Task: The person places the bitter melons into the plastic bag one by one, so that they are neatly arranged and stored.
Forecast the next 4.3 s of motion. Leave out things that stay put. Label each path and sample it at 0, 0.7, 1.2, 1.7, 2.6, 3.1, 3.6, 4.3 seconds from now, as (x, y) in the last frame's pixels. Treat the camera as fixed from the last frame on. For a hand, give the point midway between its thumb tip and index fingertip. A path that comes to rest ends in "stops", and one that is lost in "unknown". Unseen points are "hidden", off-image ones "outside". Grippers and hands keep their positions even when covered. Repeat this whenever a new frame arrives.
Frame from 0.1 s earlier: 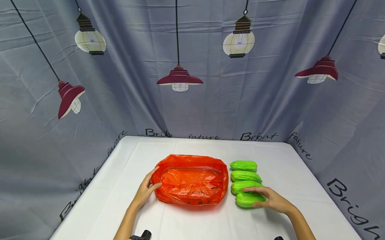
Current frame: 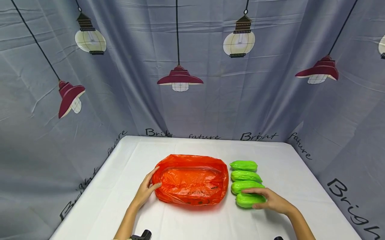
green bitter melon: (250, 200) (249, 200) (249, 200) (249, 200) (245, 201) (239, 188) (234, 178) (217, 168)
right hand: (252, 200) (252, 202) (252, 202) (250, 202) (246, 197) (245, 184) (243, 173) (224, 162)

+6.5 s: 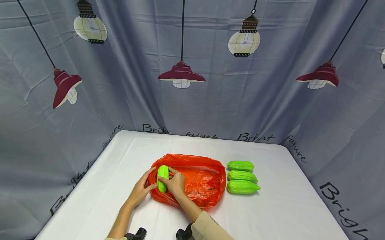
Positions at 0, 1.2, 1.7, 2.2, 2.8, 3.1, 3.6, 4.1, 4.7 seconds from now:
right hand: (167, 173) (168, 172) (170, 171) (178, 166) (213, 161) (238, 160) (251, 176) (245, 185) (244, 190)

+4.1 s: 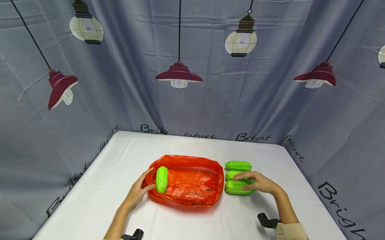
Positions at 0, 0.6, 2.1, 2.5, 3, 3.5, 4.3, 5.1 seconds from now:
green bitter melon: (239, 187) (239, 188) (238, 189) (239, 189) (238, 185) (239, 174) (225, 169) (195, 167)
right hand: (242, 185) (241, 190) (241, 190) (241, 188) (242, 183) (244, 172) (232, 165) (200, 164)

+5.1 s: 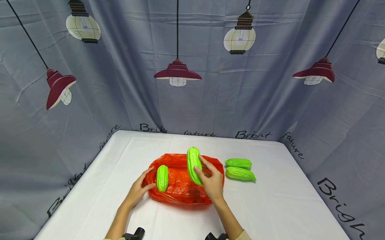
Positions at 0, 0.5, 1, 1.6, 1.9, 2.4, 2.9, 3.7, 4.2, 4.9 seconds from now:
green bitter melon: (195, 166) (186, 170) (177, 174) (174, 179) stops
right hand: (200, 163) (190, 166) (181, 170) (177, 174) (176, 175) (176, 175) (177, 174) (184, 170) (199, 161) (221, 158)

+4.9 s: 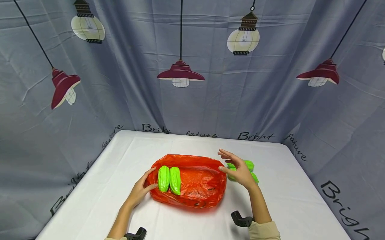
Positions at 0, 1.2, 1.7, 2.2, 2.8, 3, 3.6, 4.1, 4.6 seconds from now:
right hand: (224, 159) (244, 171) (243, 174) (244, 176) (244, 176) (245, 176) (245, 178) (246, 176) (248, 170)

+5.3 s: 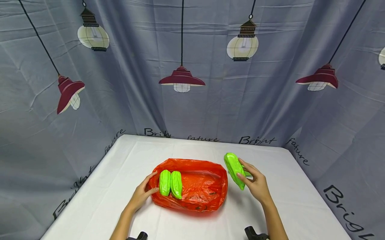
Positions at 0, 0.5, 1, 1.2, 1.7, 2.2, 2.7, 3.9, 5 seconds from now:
green bitter melon: (235, 171) (221, 170) (212, 171) (207, 171) (195, 176) (191, 181) (188, 184) stops
right hand: (242, 168) (229, 168) (219, 168) (213, 169) (200, 174) (196, 177) (193, 180) (192, 181) (196, 180)

